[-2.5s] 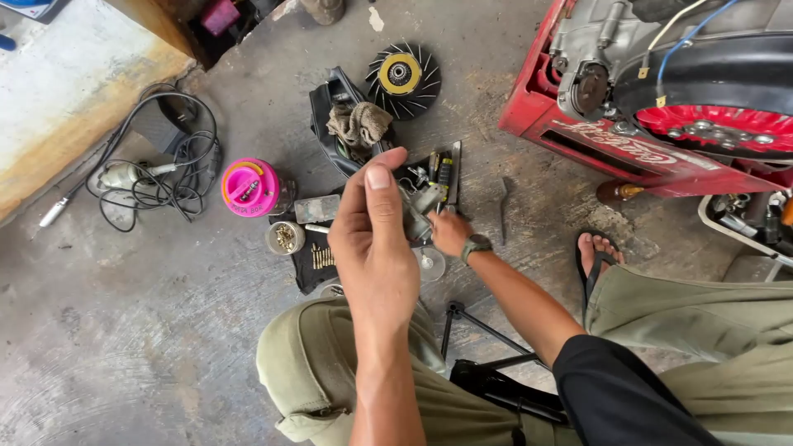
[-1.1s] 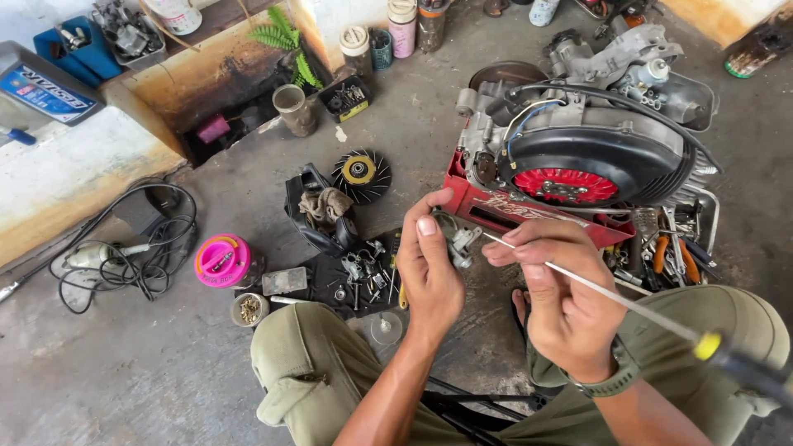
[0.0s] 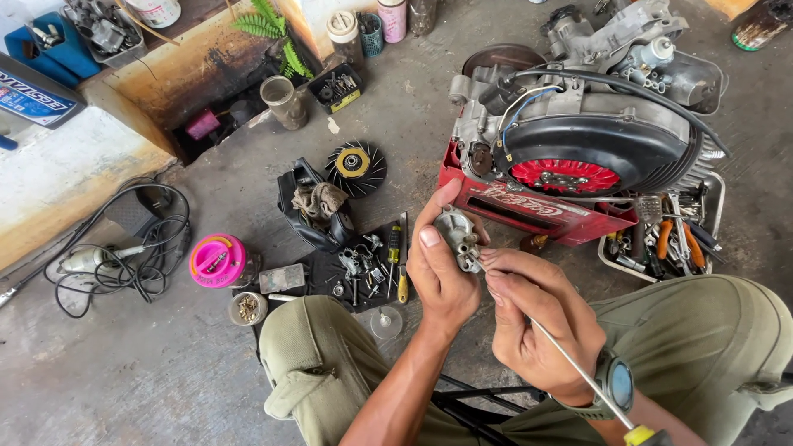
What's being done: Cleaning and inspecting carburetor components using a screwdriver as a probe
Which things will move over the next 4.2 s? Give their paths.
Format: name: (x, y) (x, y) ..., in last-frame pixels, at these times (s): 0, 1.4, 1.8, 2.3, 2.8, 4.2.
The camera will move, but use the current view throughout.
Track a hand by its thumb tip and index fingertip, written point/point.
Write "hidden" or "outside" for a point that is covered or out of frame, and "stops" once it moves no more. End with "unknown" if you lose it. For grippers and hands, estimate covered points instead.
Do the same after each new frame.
long screwdriver with black and yellow handle: (607, 401) (587, 405) (607, 407) (598, 394) (598, 384) (643, 363)
left hand: (426, 231)/(452, 185) (414, 242)/(439, 201) (412, 232)/(445, 194) (410, 228)/(444, 200) (413, 228)/(441, 203) (440, 222)/(477, 198)
right hand: (501, 295)/(496, 274) (490, 297)/(482, 282) (502, 294)/(493, 281) (496, 284)/(487, 267) (492, 283)/(484, 271) (516, 279)/(504, 267)

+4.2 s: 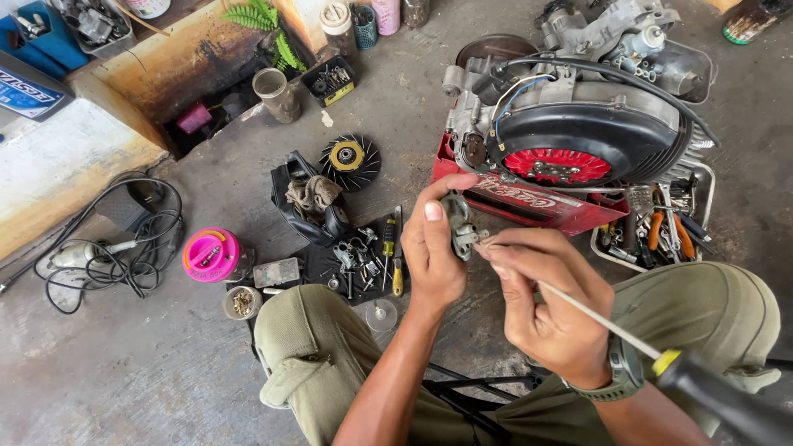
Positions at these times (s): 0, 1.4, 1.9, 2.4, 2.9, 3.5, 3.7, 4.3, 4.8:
small grey metal carburetor part: (461, 227) (442, 225) (442, 226) (457, 224) (477, 240) (479, 231) (479, 228) (484, 235) (481, 222)
long screwdriver with black and yellow handle: (629, 338) (565, 376) (588, 381) (630, 344) (734, 273) (737, 329) (723, 336) (727, 333) (649, 337)
left hand: (432, 206)/(469, 183) (402, 213)/(436, 187) (405, 216)/(434, 186) (425, 215)/(452, 183) (446, 223)/(488, 196) (447, 221)/(483, 187) (450, 226)/(482, 189) (455, 229)/(488, 196) (451, 216)/(483, 181)
right hand: (506, 260)/(495, 249) (486, 272)/(471, 259) (490, 271)/(478, 257) (509, 259)/(495, 246) (581, 254)/(561, 239) (571, 273)/(564, 261) (554, 276)/(554, 263) (556, 281)/(556, 272) (535, 269)/(517, 258)

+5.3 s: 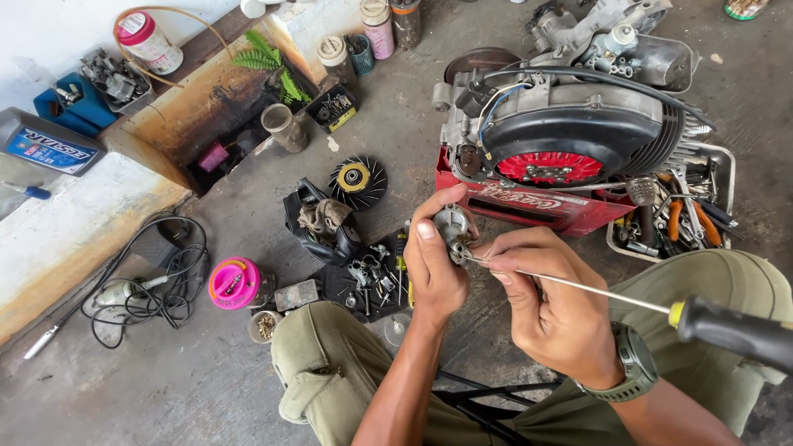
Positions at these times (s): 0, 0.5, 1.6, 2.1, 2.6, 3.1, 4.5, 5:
small grey metal carburetor part: (455, 233) (451, 230) (449, 245) (452, 252) (465, 254) (460, 253) (467, 255) (470, 257)
long screwdriver with black and yellow handle: (638, 302) (650, 284) (694, 262) (659, 329) (643, 339) (626, 353) (655, 314) (656, 331)
left hand: (422, 225)/(457, 191) (421, 222)/(453, 187) (419, 231)/(457, 215) (421, 244)/(464, 214) (439, 257)/(449, 239) (431, 253)/(443, 242) (442, 257)/(454, 238) (445, 259)/(457, 241)
right hand: (508, 269)/(498, 261) (513, 259)/(505, 257) (548, 257)/(548, 249) (511, 279)/(517, 270) (510, 269)/(508, 262) (502, 276)/(500, 264) (508, 265)/(518, 257) (509, 269)/(520, 261)

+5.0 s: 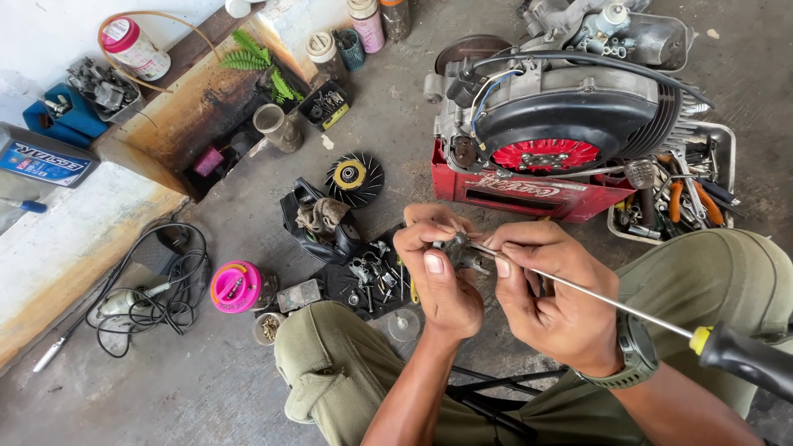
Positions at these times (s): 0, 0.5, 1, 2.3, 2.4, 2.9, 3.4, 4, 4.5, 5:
small grey metal carburetor part: (461, 253) (458, 248) (457, 246) (465, 246) (465, 246) (458, 245) (458, 246) (446, 252) (446, 251) (436, 253)
long screwdriver with black and yellow handle: (654, 320) (642, 335) (656, 321) (661, 300) (654, 313) (653, 323) (657, 319) (635, 337) (642, 312) (620, 343)
left hand: (435, 257)/(448, 237) (428, 254)/(445, 230) (427, 248)/(444, 227) (443, 256)/(450, 231) (442, 254)/(452, 230) (426, 251)/(445, 228) (426, 247)/(448, 228) (417, 243)/(437, 236) (415, 239)/(440, 234) (404, 243)/(427, 235)
right hand: (503, 263)/(514, 255) (505, 261)/(509, 253) (509, 263)/(514, 257) (508, 257)/(527, 249) (511, 258)/(523, 246) (513, 262)/(517, 256) (510, 257)/(518, 248) (496, 275)/(493, 263) (497, 266)/(498, 257) (486, 274)/(490, 269)

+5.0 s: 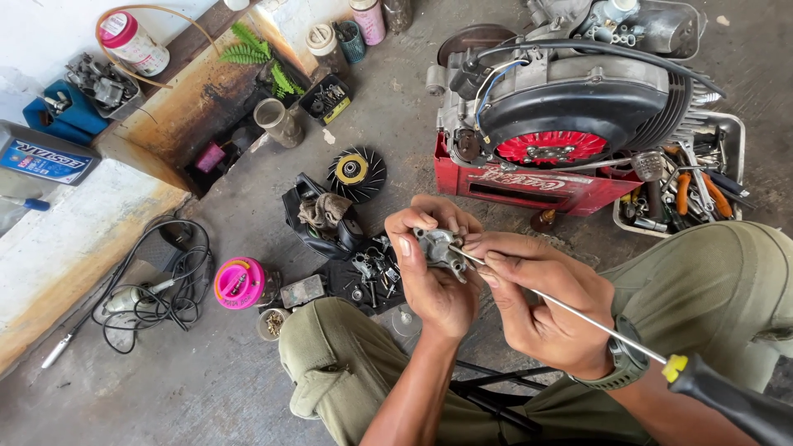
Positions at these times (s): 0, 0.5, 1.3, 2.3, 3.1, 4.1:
small grey metal carburetor part: (440, 250) (439, 248) (452, 252) (448, 250) (451, 250) (465, 220)
long screwdriver with black and yellow handle: (632, 343) (630, 341) (639, 350) (636, 339) (633, 350) (630, 219)
left hand: (408, 240)/(431, 232) (408, 237)/(431, 232) (419, 240)/(439, 235) (414, 240)/(434, 233) (418, 241)/(438, 234) (433, 207)/(456, 201)
right hand: (492, 272)/(496, 266) (486, 271)/(492, 263) (501, 267)/(510, 268) (492, 267)/(496, 261) (494, 273)/(502, 267) (499, 206)/(504, 214)

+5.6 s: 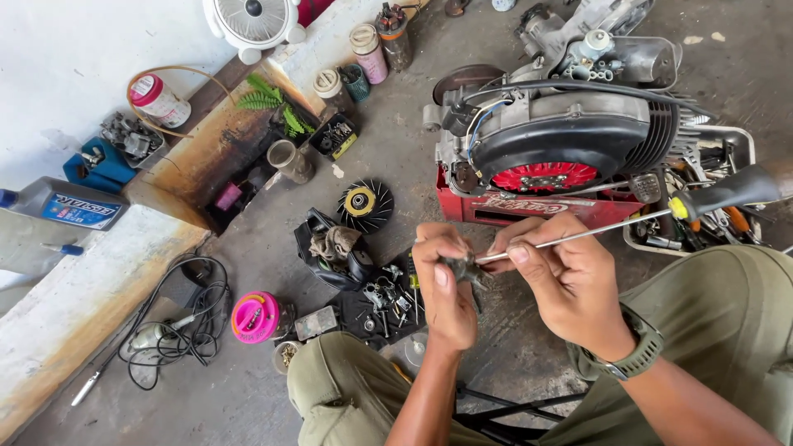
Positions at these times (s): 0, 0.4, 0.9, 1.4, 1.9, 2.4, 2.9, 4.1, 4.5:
small grey metal carburetor part: (463, 269) (468, 256) (471, 254) (475, 258) (470, 261) (473, 259) (476, 258) (472, 265) (469, 266)
long screwdriver with black and yellow handle: (644, 218) (668, 255) (627, 304) (633, 293) (640, 299) (644, 284) (645, 292) (653, 299) (645, 309)
left hand: (441, 267)/(462, 258) (434, 253)/(472, 240) (437, 248)/(473, 238) (437, 252)/(466, 244) (434, 256)/(462, 250) (438, 253)/(467, 248) (444, 245)/(476, 243) (438, 259)/(471, 252) (437, 261)/(469, 253)
right hand: (519, 253)/(523, 253) (518, 253)/(526, 255) (502, 251)/(512, 257) (505, 249)/(513, 258) (504, 255)/(509, 265) (508, 249)/(513, 257) (505, 248)/(507, 255) (504, 258)/(507, 263) (497, 259)/(499, 270)

